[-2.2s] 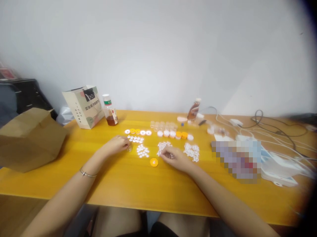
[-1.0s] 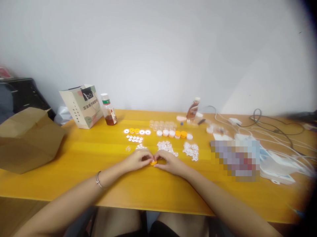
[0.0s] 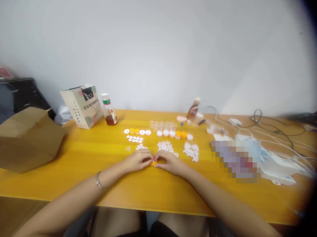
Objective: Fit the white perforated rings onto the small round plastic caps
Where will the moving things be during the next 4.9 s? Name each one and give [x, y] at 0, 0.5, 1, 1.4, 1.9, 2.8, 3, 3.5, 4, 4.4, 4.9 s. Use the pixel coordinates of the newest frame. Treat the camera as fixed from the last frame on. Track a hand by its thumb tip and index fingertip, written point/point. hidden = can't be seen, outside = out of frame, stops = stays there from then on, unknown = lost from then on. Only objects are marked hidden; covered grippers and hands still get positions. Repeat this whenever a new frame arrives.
right hand: [155, 165]/[155, 162] [156, 165]/[155, 162] [156, 165]/[155, 161] [156, 165]/[155, 160] [156, 165]/[154, 162] [156, 166]/[154, 162] [156, 165]/[154, 164] [156, 165]/[154, 165] [155, 167]/[155, 168] [154, 165]/[154, 165] [153, 161]/[153, 154]

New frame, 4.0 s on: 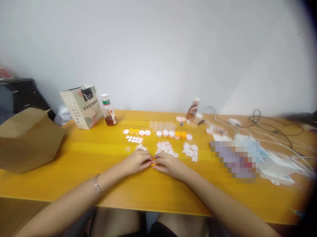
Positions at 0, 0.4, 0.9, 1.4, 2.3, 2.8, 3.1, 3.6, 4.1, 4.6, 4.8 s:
orange round plastic cap: [154, 163] [154, 162] [155, 156] [154, 157] [155, 152] stops
left hand: [153, 163]/[153, 163] [153, 162]/[153, 162] [152, 158]/[152, 157] [151, 157]/[152, 156] [146, 152]/[147, 152] [152, 152]/[153, 152] [152, 153]/[153, 153] [152, 153]/[153, 153] [154, 153]/[150, 151] [148, 154]/[149, 153] [147, 157]/[149, 156]
right hand: [154, 167]/[154, 168] [154, 166]/[154, 165] [152, 161]/[153, 154] [152, 161]/[152, 154] [155, 155]/[155, 149] [154, 156]/[155, 148] [154, 157]/[154, 149] [155, 155]/[154, 149] stops

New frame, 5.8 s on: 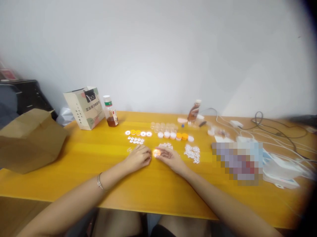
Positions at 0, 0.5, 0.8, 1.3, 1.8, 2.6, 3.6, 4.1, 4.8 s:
orange round plastic cap: [157, 153] [156, 153] [155, 158] [156, 159] [156, 159] [156, 158] [157, 156] [165, 143] [168, 141]
small white plastic insert: hidden [150, 151] [154, 156] [154, 160] [154, 162] [155, 160] hidden hidden hidden
left hand: [149, 158]/[151, 159] [149, 152]/[151, 151] [151, 156]/[154, 154] [151, 158]/[152, 158] [150, 159]/[153, 160] [149, 161]/[157, 156] [150, 161]/[158, 154] [155, 137]/[160, 134] [157, 137]/[156, 138]
right hand: [157, 157]/[156, 149] [157, 157]/[155, 149] [156, 162]/[151, 153] [156, 164]/[153, 153] [157, 165]/[156, 154] [158, 161]/[157, 156] [158, 158]/[155, 151] [166, 147]/[165, 139] [169, 143]/[169, 135]

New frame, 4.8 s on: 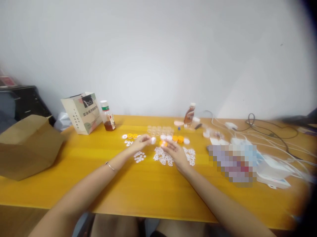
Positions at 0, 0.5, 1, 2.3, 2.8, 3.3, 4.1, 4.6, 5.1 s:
orange round plastic cap: [163, 144] [161, 146] [158, 150] [158, 155] [157, 157] [158, 156] hidden hidden hidden
white round plastic cap: [153, 140] [151, 146] [153, 148] [155, 155] [154, 157] [155, 155] [153, 158] [153, 168] [155, 174]
left hand: [152, 140]/[152, 141] [149, 148]/[152, 141] [151, 150]/[153, 144] [152, 159]/[160, 152] [152, 159]/[160, 153] [153, 158]/[159, 151] [153, 163]/[157, 156] [154, 172]/[159, 168] [156, 182]/[160, 174]
right hand: [163, 146]/[164, 138] [161, 149]/[161, 141] [158, 154]/[157, 145] [157, 159]/[157, 147] [158, 159]/[159, 146] [157, 158]/[159, 148] [156, 161]/[158, 151] [184, 140]/[184, 142] [181, 147]/[185, 149]

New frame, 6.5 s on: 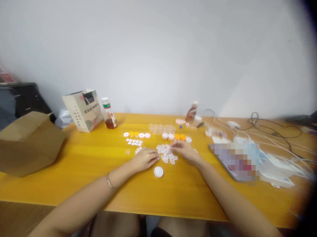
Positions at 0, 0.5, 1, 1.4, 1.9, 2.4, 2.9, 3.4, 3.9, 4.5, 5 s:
white perforated ring: [171, 146] [170, 146] [167, 148] [162, 149] stops
left hand: [158, 159]/[160, 159] [158, 159]/[161, 158] [157, 152]/[157, 153] [158, 151]/[159, 152] [158, 151]/[157, 150] [158, 152]/[156, 152] [159, 153]/[158, 153] [159, 153]/[160, 150] [158, 152]/[159, 149] stops
right hand: [170, 148]/[172, 148] [169, 148]/[172, 148] [168, 148]/[172, 148] [164, 150]/[164, 147] [162, 151]/[163, 149] [162, 151]/[162, 150] stops

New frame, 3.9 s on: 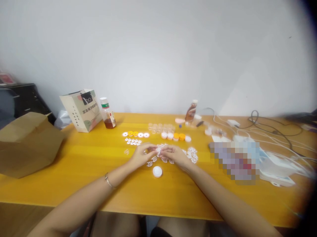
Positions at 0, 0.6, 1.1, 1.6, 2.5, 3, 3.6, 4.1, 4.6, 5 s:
white perforated ring: [149, 163] [149, 163] [149, 163] [149, 163] [149, 163] [149, 163] [152, 156] [154, 150] [157, 151] [157, 151]
left hand: [157, 152]/[158, 148] [158, 152]/[159, 149] [159, 152]/[158, 147] [160, 152]/[158, 150] [158, 150]/[161, 147] [157, 154]/[157, 149] [152, 162]/[153, 162] [154, 149]/[155, 147] [158, 150]/[160, 147] [156, 149]/[159, 147]
right hand: [161, 153]/[161, 152] [161, 151]/[161, 151] [160, 152]/[160, 151] [159, 154]/[160, 152] [158, 152]/[160, 149] [160, 151]/[161, 146] [162, 150]/[162, 145] [160, 151]/[160, 146] [158, 153]/[157, 148] [158, 154]/[157, 148]

